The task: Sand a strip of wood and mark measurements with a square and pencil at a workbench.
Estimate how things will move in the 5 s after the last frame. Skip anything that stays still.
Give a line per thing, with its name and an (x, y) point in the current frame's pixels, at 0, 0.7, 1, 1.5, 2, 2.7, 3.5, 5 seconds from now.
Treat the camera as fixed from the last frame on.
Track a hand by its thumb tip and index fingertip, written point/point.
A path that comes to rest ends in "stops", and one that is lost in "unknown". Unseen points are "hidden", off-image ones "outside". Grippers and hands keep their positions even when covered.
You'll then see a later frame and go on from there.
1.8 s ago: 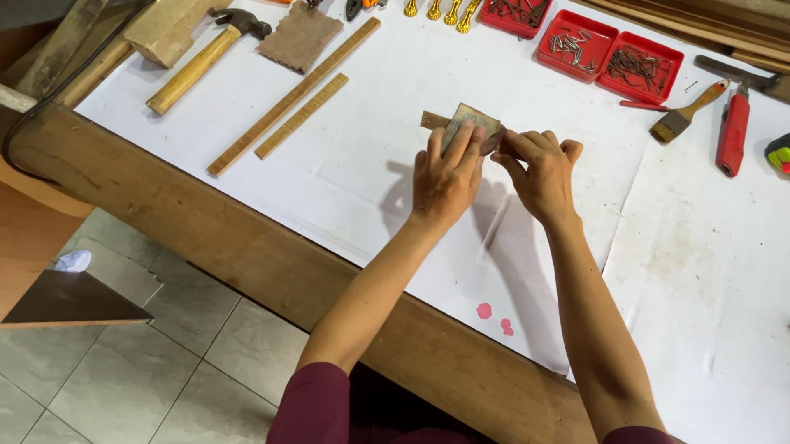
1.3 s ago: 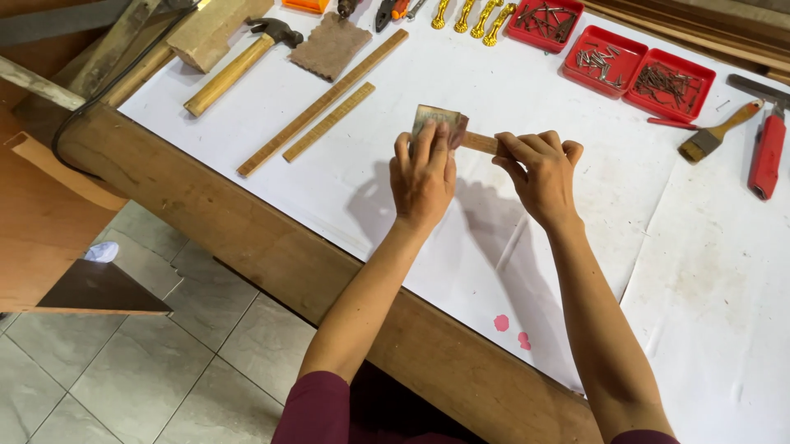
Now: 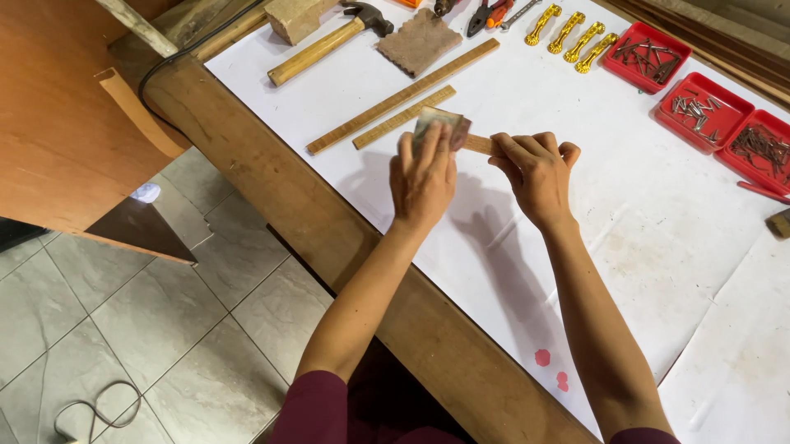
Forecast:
short pale wood strip: (479, 144) (456, 135) (462, 133) (464, 129) (450, 132) (477, 133) (513, 141) (641, 183)
folded sandpaper: (442, 130) (450, 137) (449, 151) (437, 139) (463, 127) (490, 130) (554, 142) (676, 189)
left hand: (452, 156)/(445, 128) (466, 164)/(455, 136) (447, 157)/(441, 131) (426, 140)/(419, 124) (410, 154)/(408, 141) (439, 151)/(433, 141) (472, 149)/(470, 141) (599, 178)/(597, 174)
right hand: (489, 158)/(494, 140) (471, 156)/(478, 125) (472, 158)/(459, 130) (429, 175)/(430, 132) (448, 150)/(440, 118) (475, 150)/(468, 122) (537, 169)/(534, 130) (649, 206)/(659, 173)

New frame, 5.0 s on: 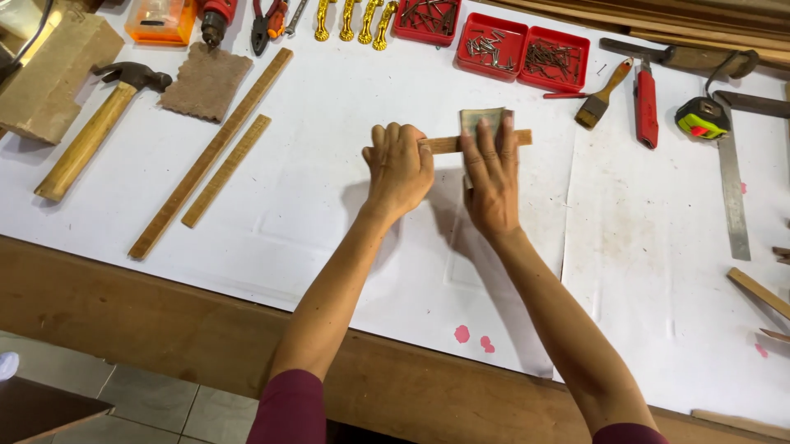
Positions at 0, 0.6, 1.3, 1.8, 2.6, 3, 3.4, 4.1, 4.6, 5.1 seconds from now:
short pale wood strip: (459, 143) (501, 142) (562, 153) (572, 161) (647, 178) (671, 191) (719, 207) (694, 202) (704, 203) (703, 204)
folded sandpaper: (485, 139) (549, 141) (561, 157) (617, 169) (696, 191) (715, 205) (700, 207) (710, 202) (711, 201) (663, 166)
left hand: (425, 151)/(423, 147) (458, 150)/(456, 144) (511, 157)/(512, 162) (535, 165)/(536, 157) (612, 174)/(612, 170) (633, 186)/(634, 182) (689, 209)/(681, 176) (731, 227)/(708, 195) (719, 240)/(709, 199) (647, 198)/(663, 168)
right hand: (473, 160)/(466, 131) (535, 163)/(531, 131) (545, 181)/(545, 149) (595, 194)/(602, 154) (662, 207)/(677, 172) (686, 225)/(706, 189) (683, 220)/(717, 201) (716, 225)/(789, 198) (711, 236)/(776, 206) (696, 216)/(724, 205)

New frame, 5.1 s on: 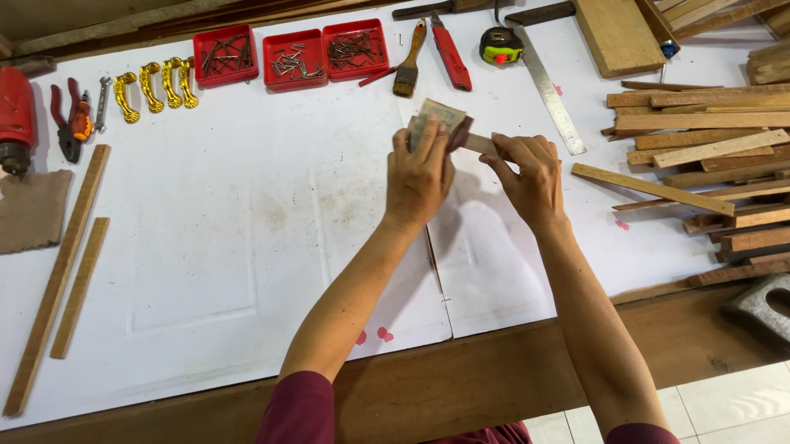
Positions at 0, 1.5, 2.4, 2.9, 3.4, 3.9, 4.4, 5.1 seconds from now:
short pale wood strip: (481, 146) (306, 180) (240, 208) (204, 226) (159, 255) (100, 276) (73, 279) (75, 286)
folded sandpaper: (441, 127) (259, 184) (224, 206) (158, 236) (127, 266) (74, 296) (46, 315) (50, 326)
left hand: (446, 158)/(441, 129) (284, 205)/(267, 186) (250, 230)/(234, 211) (188, 258)/(164, 240) (166, 285)/(134, 272) (116, 305)/(76, 299) (89, 316)/(47, 317) (90, 322)/(56, 326)
right hand: (483, 158)/(495, 140) (317, 188)/(316, 170) (258, 214)/(253, 197) (225, 231)/(218, 216) (178, 259)/(165, 246) (132, 271)/(92, 266) (93, 282)/(58, 281) (94, 288)/(61, 289)

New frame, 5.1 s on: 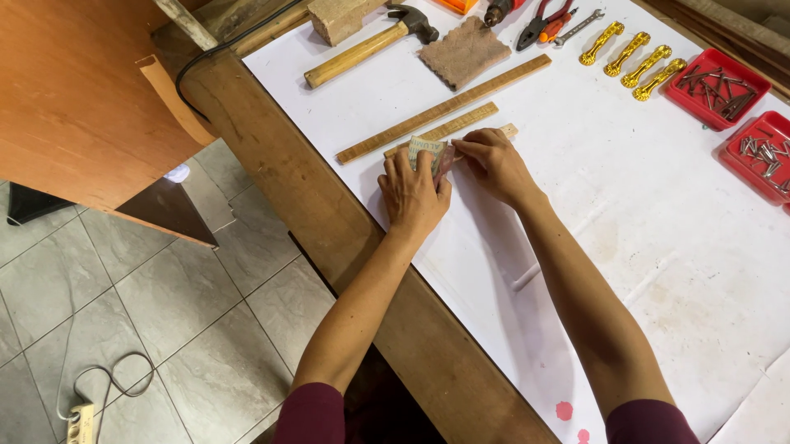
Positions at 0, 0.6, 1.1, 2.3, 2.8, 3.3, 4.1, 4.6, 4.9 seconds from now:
folded sandpaper: (428, 160) (427, 145) (403, 101) (364, 118) (364, 118) (364, 118) hidden hidden hidden
left hand: (443, 181)/(428, 163) (439, 171)/(424, 143) (410, 133)/(403, 101) (412, 126)/(409, 97) (505, 153)/(514, 129) (623, 200)/(640, 176) outside outside outside
right hand: (466, 161)/(454, 143) (456, 162)/(446, 117) (424, 132)/(428, 82) (419, 138)/(417, 98) (511, 167)/(518, 131) (626, 214)/(647, 177) outside outside outside

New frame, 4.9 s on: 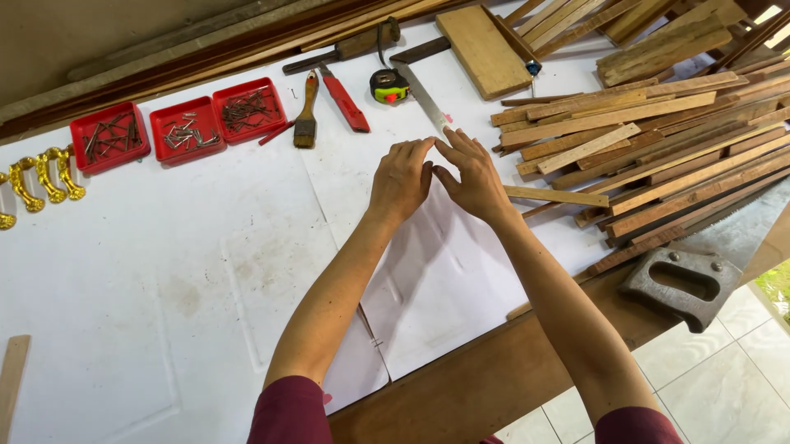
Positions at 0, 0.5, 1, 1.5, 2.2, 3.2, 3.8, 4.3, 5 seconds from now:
wide wooden board: (484, 52) (484, 52) (487, 54) (487, 62) (496, 56) (425, 95) (381, 154) (354, 204) (292, 244)
left hand: (427, 165)/(431, 139) (482, 115)/(489, 87) (499, 83)/(488, 61) (497, 76)/(464, 56) (492, 86)/(464, 50) (433, 127)/(391, 90) (385, 176)/(301, 140) (333, 212)/(258, 196) (255, 270)/(205, 274)
right hand: (436, 172)/(435, 138) (495, 112)/(498, 87) (506, 70)/(514, 48) (494, 73)/(511, 51) (503, 73)/(513, 56) (440, 112)/(445, 75) (405, 147)/(398, 119) (372, 206)/(363, 164) (325, 273)/(283, 201)

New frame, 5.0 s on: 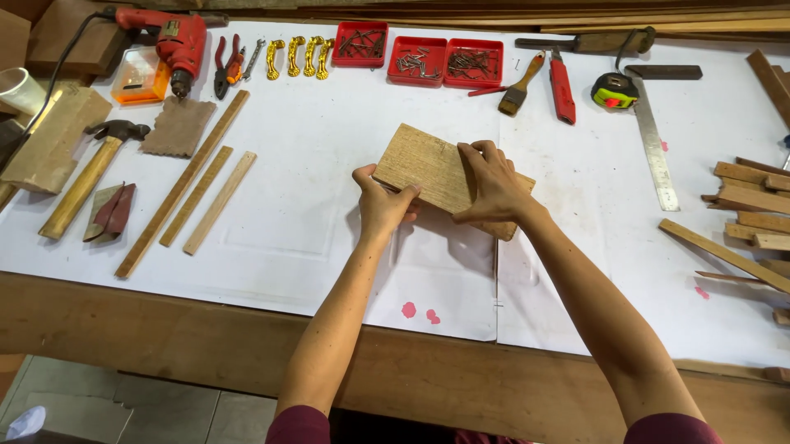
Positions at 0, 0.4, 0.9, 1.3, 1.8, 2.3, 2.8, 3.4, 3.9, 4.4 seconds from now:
wide wooden board: (453, 180) (434, 168) (430, 163) (428, 161) (425, 172) stops
long brown wood strip: (184, 183) (184, 183) (184, 183) (184, 183) (184, 183) (184, 183) (184, 183) (184, 183) (206, 169) (210, 163)
left hand: (414, 185)/(378, 168) (390, 181)/(359, 160) (405, 184)/(406, 144) (408, 182)/(411, 148) (408, 181)/(408, 147) (387, 172)/(388, 151) (305, 176)/(299, 152) (205, 186)/(196, 166) (200, 184)/(199, 173) (204, 179)/(205, 168)
right hand: (461, 221)/(462, 144) (444, 207)/(434, 136) (441, 201)/(428, 135) (443, 202)/(428, 132) (435, 203)/(421, 135) (400, 184)/(395, 138) (319, 182)/(297, 145) (220, 175)/(190, 158) (223, 176)/(198, 162) (224, 162)/(203, 155)

